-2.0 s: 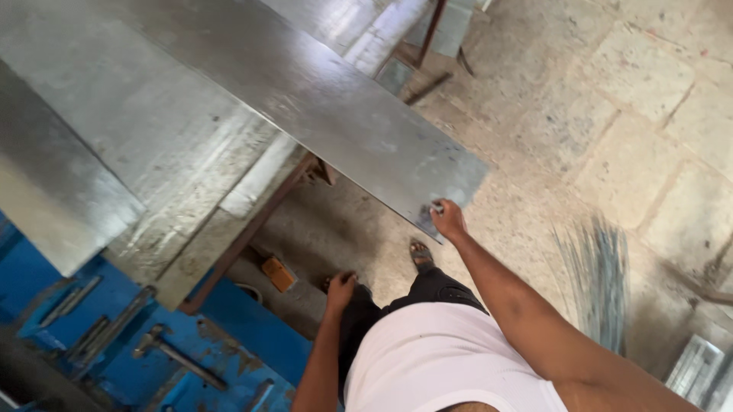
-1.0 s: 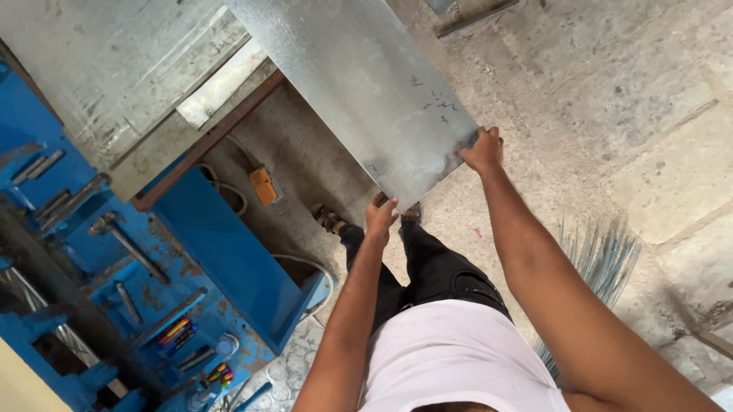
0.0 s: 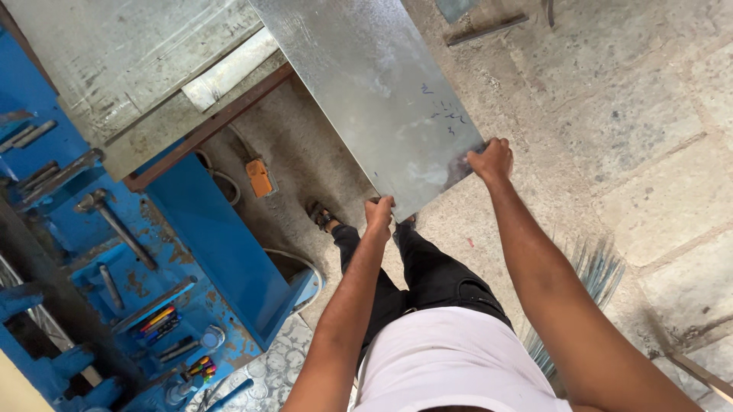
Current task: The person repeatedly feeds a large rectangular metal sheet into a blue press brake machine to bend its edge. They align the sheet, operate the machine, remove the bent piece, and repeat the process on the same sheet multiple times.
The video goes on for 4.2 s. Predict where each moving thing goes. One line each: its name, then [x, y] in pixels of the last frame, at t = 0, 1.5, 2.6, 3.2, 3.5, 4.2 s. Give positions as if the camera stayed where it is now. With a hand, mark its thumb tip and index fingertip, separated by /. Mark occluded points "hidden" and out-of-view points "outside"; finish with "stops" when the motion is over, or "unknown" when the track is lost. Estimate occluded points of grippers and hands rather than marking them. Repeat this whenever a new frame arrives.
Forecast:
long metal sheet with blue scribbles: [372, 92] [301, 108] [403, 114] [289, 227] [237, 241] [169, 258]
long metal sheet stamped AM/NS INDIA: hidden [401, 83] outside stops
left hand: [393, 201]/[386, 201] [292, 207]/[303, 207] [323, 206]/[342, 198] [214, 307]/[240, 307] [163, 328]/[196, 319] [159, 346]/[150, 344]
right hand: [472, 157]/[489, 147] [456, 156]/[468, 145] [462, 152]/[460, 164] [383, 266]/[381, 247] [397, 277]/[399, 264] [363, 293]/[360, 271]

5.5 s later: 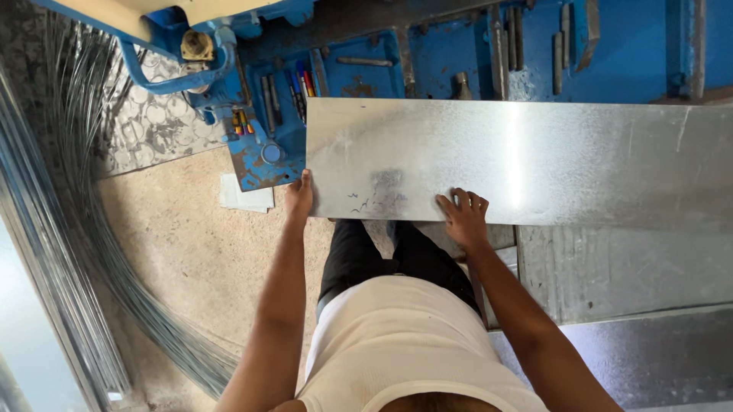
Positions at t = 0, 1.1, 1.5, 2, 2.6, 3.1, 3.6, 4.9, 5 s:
long metal sheet with blue scribbles: [515, 162] [502, 105] [561, 117] [563, 104] [545, 103] [544, 106] [530, 115] [520, 67] [537, 56]
left hand: [308, 168]/[306, 180] [295, 117]/[297, 124] [301, 126]/[304, 122] [321, 119]/[315, 128] [306, 126]/[302, 135] [317, 122]/[313, 118] [338, 64]/[325, 46] [304, 53]/[292, 27] [301, 61]/[293, 37]
right hand: [449, 216]/[439, 198] [436, 177]/[431, 145] [438, 189]/[437, 148] [456, 180]/[462, 150] [466, 202]/[474, 176] [469, 207]/[476, 184] [452, 206]/[462, 191] [396, 173]/[403, 155] [405, 175]/[412, 157]

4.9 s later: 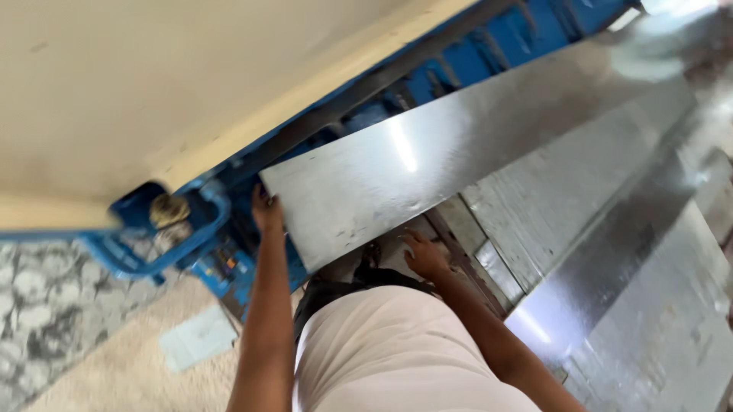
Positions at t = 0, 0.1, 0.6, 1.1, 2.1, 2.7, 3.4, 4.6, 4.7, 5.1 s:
long metal sheet with blue scribbles: [458, 137] [466, 127] [462, 116] [460, 143] [484, 163] [482, 157] [512, 154] [427, 130] [418, 130] [399, 141]
left hand: [277, 192]/[257, 175] [279, 198]/[263, 182] [310, 235]/[279, 228] [308, 262]/[280, 258] [345, 272]/[317, 267] [347, 258]/[325, 264] [360, 265]/[348, 277] [280, 228]/[272, 242] [278, 217]/[272, 230] [270, 204]/[263, 216]
right hand: [406, 253]/[403, 236] [411, 251]/[408, 234] [439, 224]/[439, 206] [482, 245]/[484, 230] [496, 269]/[496, 253] [494, 282]/[495, 267] [471, 269]/[471, 255] [435, 240]/[430, 230] [427, 225]/[422, 215] [393, 175]/[393, 155]

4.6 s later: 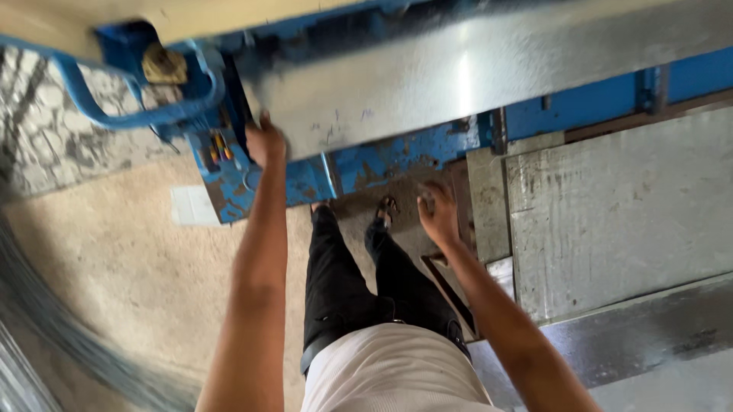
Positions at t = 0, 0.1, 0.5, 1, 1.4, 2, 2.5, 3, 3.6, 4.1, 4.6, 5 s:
long metal sheet with blue scribbles: [481, 66] [471, 63] [439, 66] [419, 73] [401, 71] [389, 82] [378, 62] [345, 53] [387, 66] [395, 86] [402, 103] [488, 40]
left hand: [265, 111]/[255, 123] [269, 98]/[260, 110] [265, 79]/[255, 91] [268, 80]/[259, 90] [270, 80]/[257, 88] [275, 85]/[259, 88] [275, 76]/[267, 86] [274, 70]/[276, 82] [274, 89]/[261, 92] [292, 124]/[275, 126] [281, 96]/[262, 97] [285, 75]/[269, 86]
right hand: [422, 197]/[422, 185] [421, 178]/[421, 165] [412, 105]/[423, 81] [401, 106]/[408, 85] [402, 102]/[409, 80] [402, 106]/[412, 82] [407, 99]/[419, 76] [398, 91]/[414, 61] [414, 111]/[424, 84] unknown

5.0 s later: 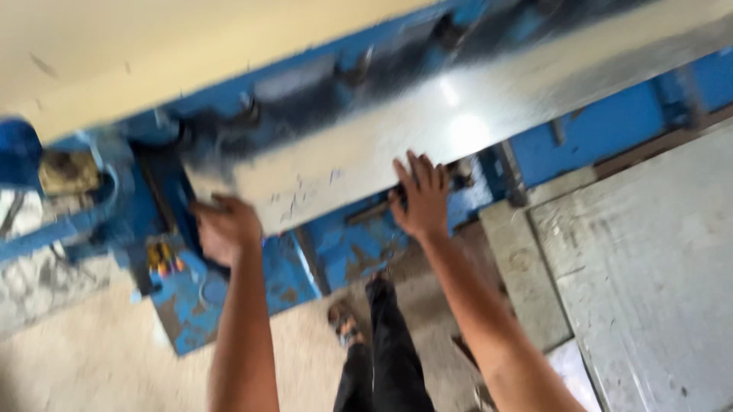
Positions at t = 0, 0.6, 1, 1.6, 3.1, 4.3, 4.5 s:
long metal sheet with blue scribbles: [458, 124] [453, 113] [418, 134] [397, 147] [355, 171] [394, 147] [392, 147]
left hand: [218, 192]/[201, 206] [222, 186]/[206, 199] [223, 191]/[206, 200] [228, 194]/[197, 185] [238, 224]/[219, 228] [222, 195]/[199, 184] [224, 195]/[198, 183]
right hand: [391, 191]/[396, 161] [394, 193]/[397, 164] [392, 197]/[396, 168] [391, 198]/[394, 174] [385, 223]/[406, 190] [373, 192]/[397, 156] [378, 191]/[402, 151]

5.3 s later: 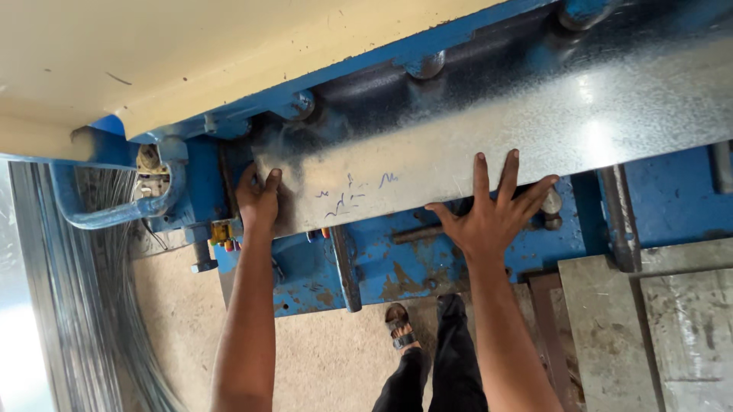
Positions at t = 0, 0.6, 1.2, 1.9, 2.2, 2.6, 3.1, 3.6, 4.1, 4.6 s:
long metal sheet with blue scribbles: [498, 132] [510, 133] [508, 138] [477, 141] [458, 138] [443, 143] [448, 141] [449, 140] [444, 142] [470, 137]
left hand: [278, 173]/[261, 163] [278, 165]/[261, 157] [280, 160]/[269, 152] [274, 163]/[260, 160] [267, 167]/[252, 159] [269, 166]/[254, 160] [266, 164]/[251, 165] [269, 162]/[253, 164] stops
right hand: [427, 204]/[479, 155] [425, 203]/[475, 158] [425, 200]/[474, 158] [419, 199]/[465, 160] [413, 198]/[459, 157] [417, 197]/[461, 157] [416, 195]/[460, 155] [417, 192]/[460, 153] [418, 193]/[462, 154] [418, 196]/[466, 157]

